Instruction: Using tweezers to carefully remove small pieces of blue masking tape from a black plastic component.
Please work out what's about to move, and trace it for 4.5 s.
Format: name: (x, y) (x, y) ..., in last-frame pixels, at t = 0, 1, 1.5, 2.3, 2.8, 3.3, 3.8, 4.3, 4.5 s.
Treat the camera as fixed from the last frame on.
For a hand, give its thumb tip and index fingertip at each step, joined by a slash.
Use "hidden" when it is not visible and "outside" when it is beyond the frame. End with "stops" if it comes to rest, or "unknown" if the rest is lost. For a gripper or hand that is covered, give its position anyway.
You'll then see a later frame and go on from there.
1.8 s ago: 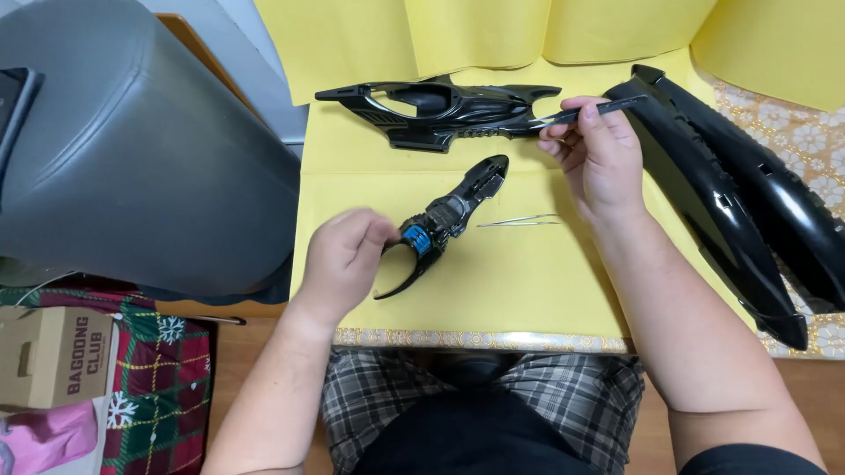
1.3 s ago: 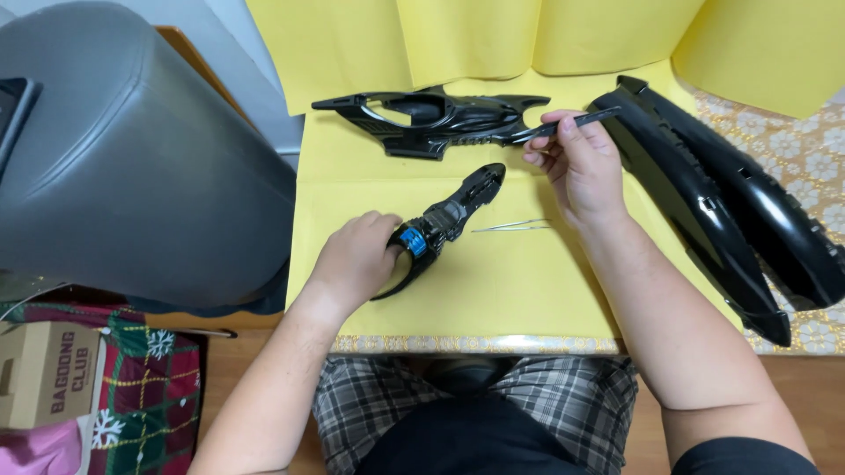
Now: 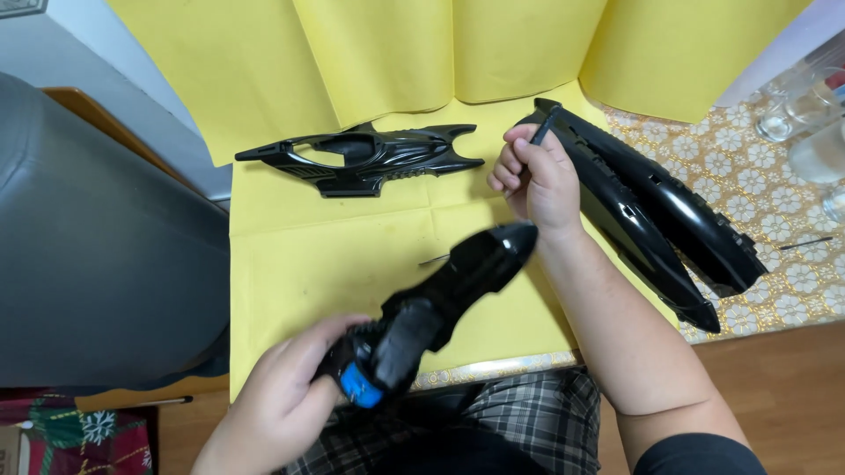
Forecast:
black plastic component with blue tape: (416, 321) (416, 247) (412, 244) (439, 233) (454, 221) (399, 201) (372, 199) (365, 201) (365, 200)
black tweezers: (539, 135) (486, 179) (480, 180) (490, 182) (503, 171) (524, 183) (462, 210) (449, 218) (449, 217)
left hand: (325, 376)/(370, 321) (367, 307)/(376, 255) (360, 308)/(372, 258) (415, 297)/(415, 253) (423, 222)/(473, 245) (375, 219)/(426, 213) (365, 223)/(394, 187) (357, 223)/(384, 185) (357, 222)/(384, 185)
right hand: (515, 143)/(511, 139) (461, 204)/(451, 159) (459, 213)/(452, 172) (452, 194)/(460, 178) (465, 180)/(470, 163) (534, 145)/(506, 177) (458, 220)/(453, 208) (444, 228)/(435, 216) (444, 229)/(435, 216)

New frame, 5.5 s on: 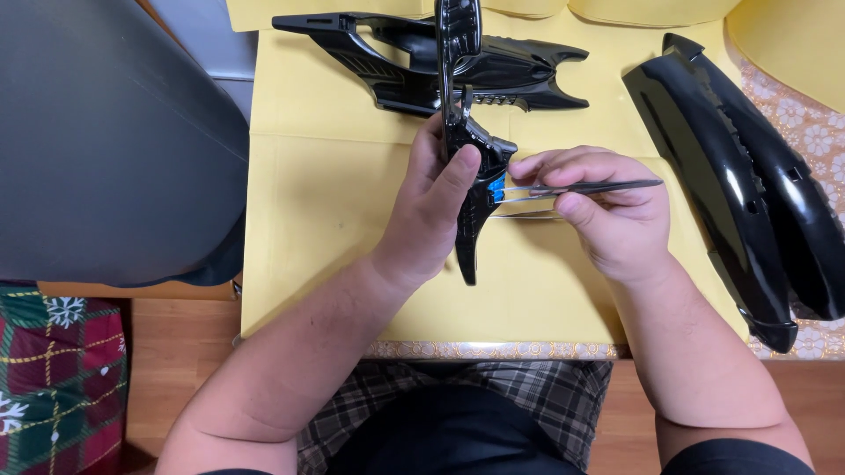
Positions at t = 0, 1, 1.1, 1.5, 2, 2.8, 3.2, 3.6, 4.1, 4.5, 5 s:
black tweezers: (578, 190) (574, 186) (573, 188) (573, 193) (577, 187) (582, 182) (578, 186) (589, 178) (641, 188) (617, 192) (599, 192)
right hand: (558, 202)/(550, 182) (556, 198)/(548, 184) (552, 200)/(546, 186) (547, 202)/(543, 191) (553, 195)/(544, 189) (556, 194)/(548, 183) (552, 194)/(545, 188) (563, 193)/(553, 182) (577, 204)/(566, 188) (563, 205)/(553, 190) (560, 200)/(548, 191)

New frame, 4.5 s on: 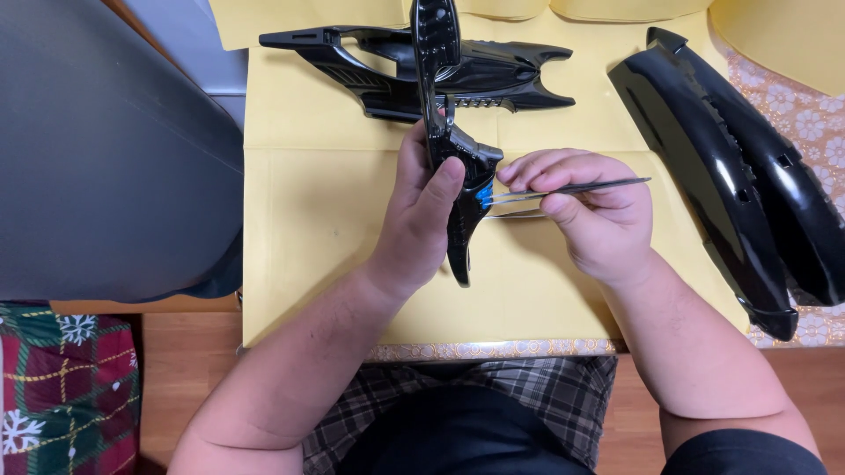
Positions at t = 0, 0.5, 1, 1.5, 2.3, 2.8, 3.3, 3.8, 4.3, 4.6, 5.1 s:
black plastic component with blue tape: (456, 145) (456, 145) (456, 144) (455, 145) (439, 129) (432, 126) (455, 150) stops
black tweezers: (570, 190) (554, 190) (547, 187) (543, 193) (534, 173) (502, 167) stops
silver tweezers: (520, 215) (520, 215) (520, 215) (520, 215) (520, 215) (554, 176) (569, 187) (565, 199) (560, 204) stops
left hand: (455, 163)/(451, 121) (455, 162)/(451, 120) (459, 163)/(454, 123) (458, 163)/(454, 126) (448, 139)/(438, 103) (441, 138)/(436, 110) (470, 162)/(454, 141) stops
right hand: (547, 203)/(536, 188) (543, 198)/(532, 189) (542, 195)/(533, 187) (539, 204)/(531, 190) (552, 187)/(536, 156) (555, 190)/(564, 192) (552, 197)/(558, 180) (543, 204)/(545, 195) (538, 206)/(537, 203) (543, 207)/(542, 201) (539, 213)/(538, 205)

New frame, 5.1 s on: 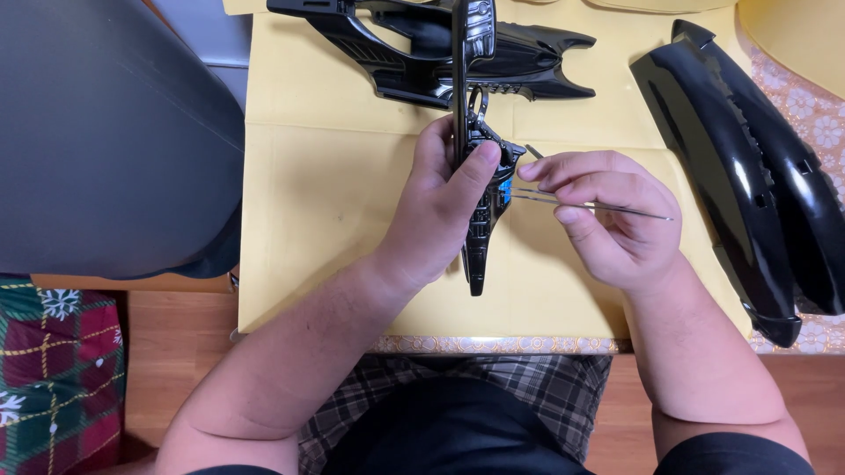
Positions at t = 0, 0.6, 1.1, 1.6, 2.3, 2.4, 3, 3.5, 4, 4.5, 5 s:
black plastic component with blue tape: (481, 136) (482, 137) (483, 138) (484, 138) (510, 187) (500, 207) (482, 225) stops
silver tweezers: (591, 205) (592, 207) (590, 208) (592, 208) (651, 185) (661, 176) (592, 199) (544, 200) (544, 210) (548, 248) (571, 292)
left hand: (489, 146)/(478, 130) (493, 147)/(481, 132) (492, 148)/(481, 132) (494, 148)/(484, 133) (510, 191)/(514, 206) (507, 202)/(510, 219) (531, 198)/(534, 166) (530, 202)/(526, 196) (542, 205)/(536, 210) (552, 258)/(544, 254) (540, 244)/(552, 233)
right hand: (562, 207)/(561, 199) (564, 208)/(558, 205) (564, 209)/(559, 203) (565, 210)/(560, 205) (624, 195)/(629, 169) (631, 188)/(640, 163) (553, 208)/(578, 195) (551, 201)/(554, 197) (544, 203)/(533, 207) (542, 236)/(532, 252) (579, 291)/(578, 290)

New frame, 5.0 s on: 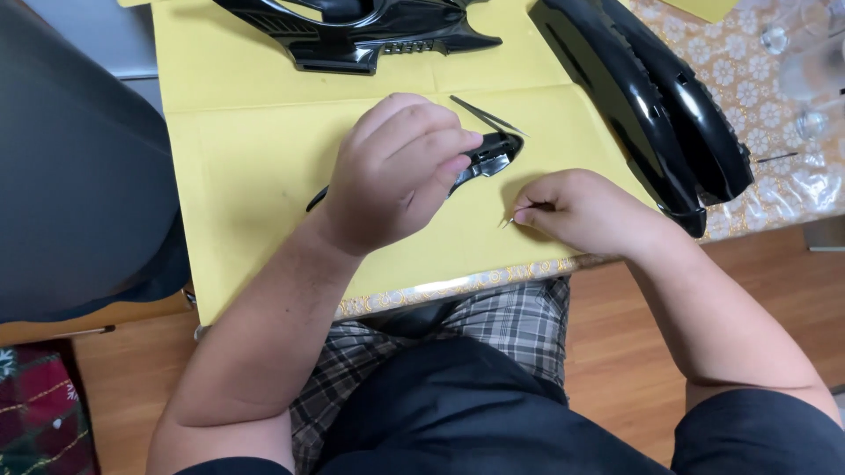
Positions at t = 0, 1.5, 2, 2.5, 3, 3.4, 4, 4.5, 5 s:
silver tweezers: (512, 218) (508, 224) (513, 223) (511, 225) (510, 226) (508, 227) (547, 205) (554, 199) (532, 234)
left hand: (464, 153)/(474, 144) (480, 252)/(486, 254) (480, 254)/(486, 253) (481, 252)/(485, 251) (478, 254)/(487, 253) (478, 254)/(489, 255) (499, 245)/(488, 246) (509, 248)/(503, 223) (525, 225)/(530, 231)
right hand: (520, 217)/(520, 218) (515, 222)/(521, 221) (521, 218)/(530, 225) (523, 220)/(526, 224) (518, 218)/(523, 215) (517, 223)/(519, 218) (559, 210)/(555, 215) (566, 207)/(557, 205) (537, 234)/(532, 225)

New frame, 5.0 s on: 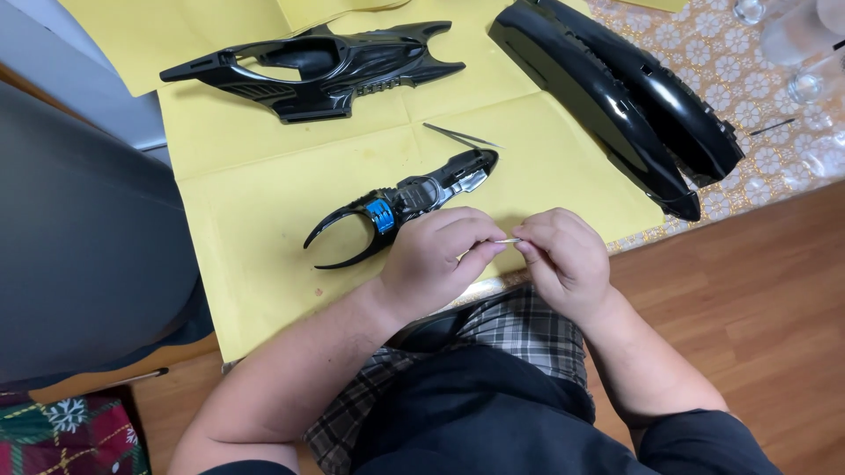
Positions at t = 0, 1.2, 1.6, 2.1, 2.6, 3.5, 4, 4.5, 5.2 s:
silver tweezers: (508, 241) (510, 243) (503, 239) (509, 248) (508, 246) (501, 248) (454, 178) (396, 93) (453, 30)
left hand: (498, 235)/(502, 240) (490, 234)/(494, 246) (486, 232)/(488, 245) (499, 241)/(502, 245) (499, 238)/(500, 244) (494, 238)/(492, 248) (475, 237)/(477, 228) (361, 88)/(357, 84) (420, 200)/(386, 180)
right hand: (515, 241)/(510, 232) (518, 246)/(512, 230) (510, 240)/(494, 231) (510, 245)/(503, 240) (513, 248)/(502, 237) (506, 245)/(492, 239) (474, 231)/(458, 229) (415, 97)/(401, 87) (477, 39)/(475, 30)

